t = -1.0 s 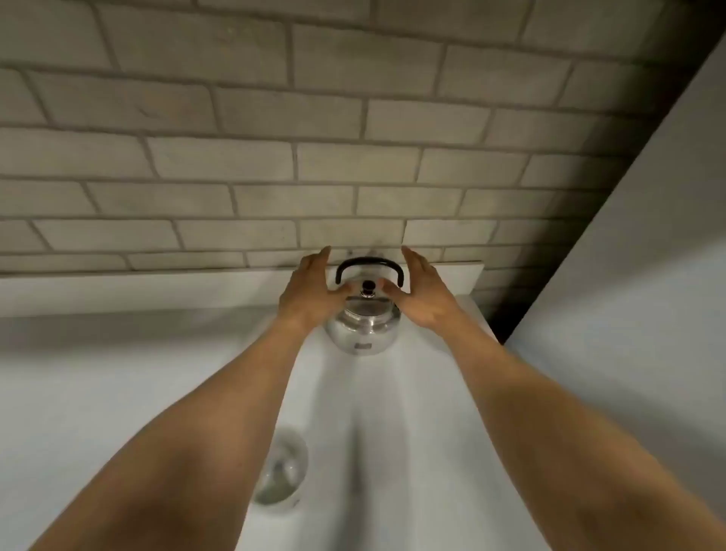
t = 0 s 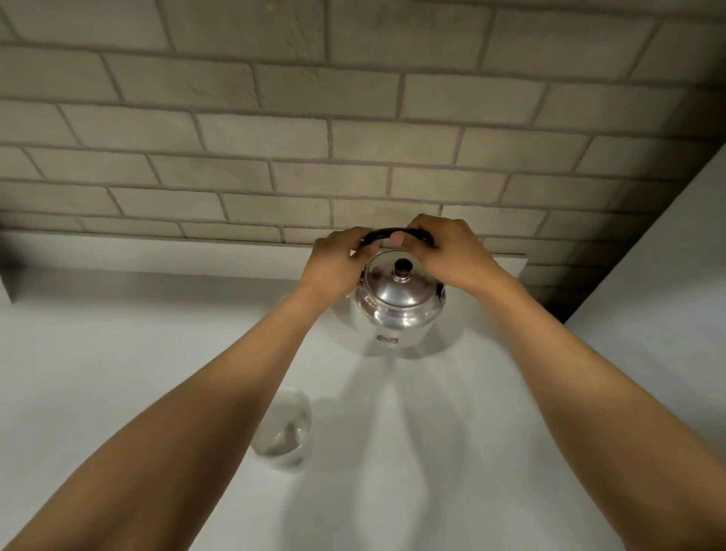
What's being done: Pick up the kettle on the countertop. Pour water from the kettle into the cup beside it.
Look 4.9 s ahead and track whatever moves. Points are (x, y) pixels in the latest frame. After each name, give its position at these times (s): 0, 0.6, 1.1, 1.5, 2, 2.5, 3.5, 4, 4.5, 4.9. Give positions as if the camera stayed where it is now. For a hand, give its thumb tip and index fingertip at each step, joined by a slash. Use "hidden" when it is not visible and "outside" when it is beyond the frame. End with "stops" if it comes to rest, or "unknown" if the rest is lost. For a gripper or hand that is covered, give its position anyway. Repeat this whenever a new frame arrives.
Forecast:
silver metal kettle with black handle: (398, 295) (409, 392) (408, 442) (401, 452) (409, 438) (420, 425) (418, 417) (421, 411) (422, 415) (416, 417)
left hand: (372, 245)/(375, 238) (405, 422)/(385, 357) (407, 468)/(382, 400) (395, 465)/(365, 402) (401, 448)/(364, 388) (407, 442)/(369, 382) (403, 435)/(366, 379) (404, 430)/(366, 374) (402, 432)/(362, 373) (398, 435)/(359, 377)
right hand: (396, 233)/(405, 245) (398, 308)/(417, 323) (371, 366)/(381, 362) (322, 376)/(318, 362) (294, 382)/(297, 369) (291, 374)/(295, 358) (283, 377)/(293, 365) (282, 372)/(294, 363) (281, 373)/(296, 366) (275, 375)/(292, 368)

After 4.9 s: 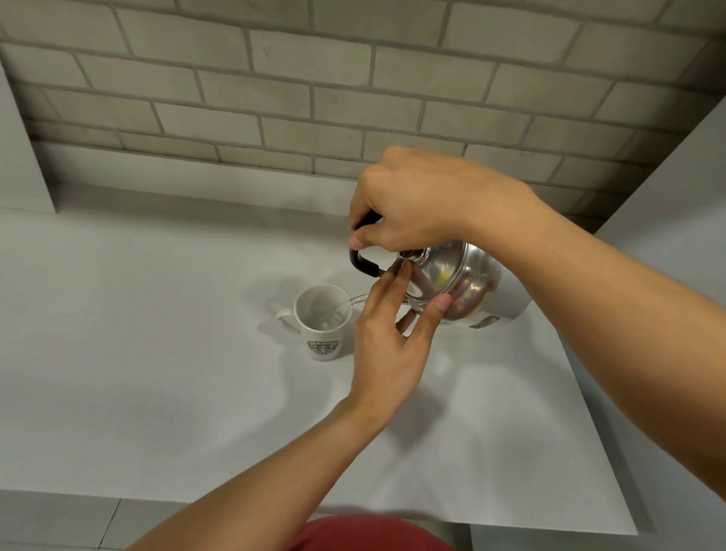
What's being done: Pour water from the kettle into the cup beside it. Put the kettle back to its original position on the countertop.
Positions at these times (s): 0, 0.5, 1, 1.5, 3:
silver metal kettle with black handle: (457, 275) (444, 297) (440, 312) (441, 289) (407, 222)
left hand: (439, 294)/(406, 254) (432, 315)/(405, 274) (398, 274)/(385, 242) (407, 236)/(412, 217) (388, 183)/(399, 171)
right hand: (347, 236)/(356, 238) (366, 240)/(363, 237) (429, 248)/(425, 230) (488, 242)/(484, 213) (440, 197)/(430, 172)

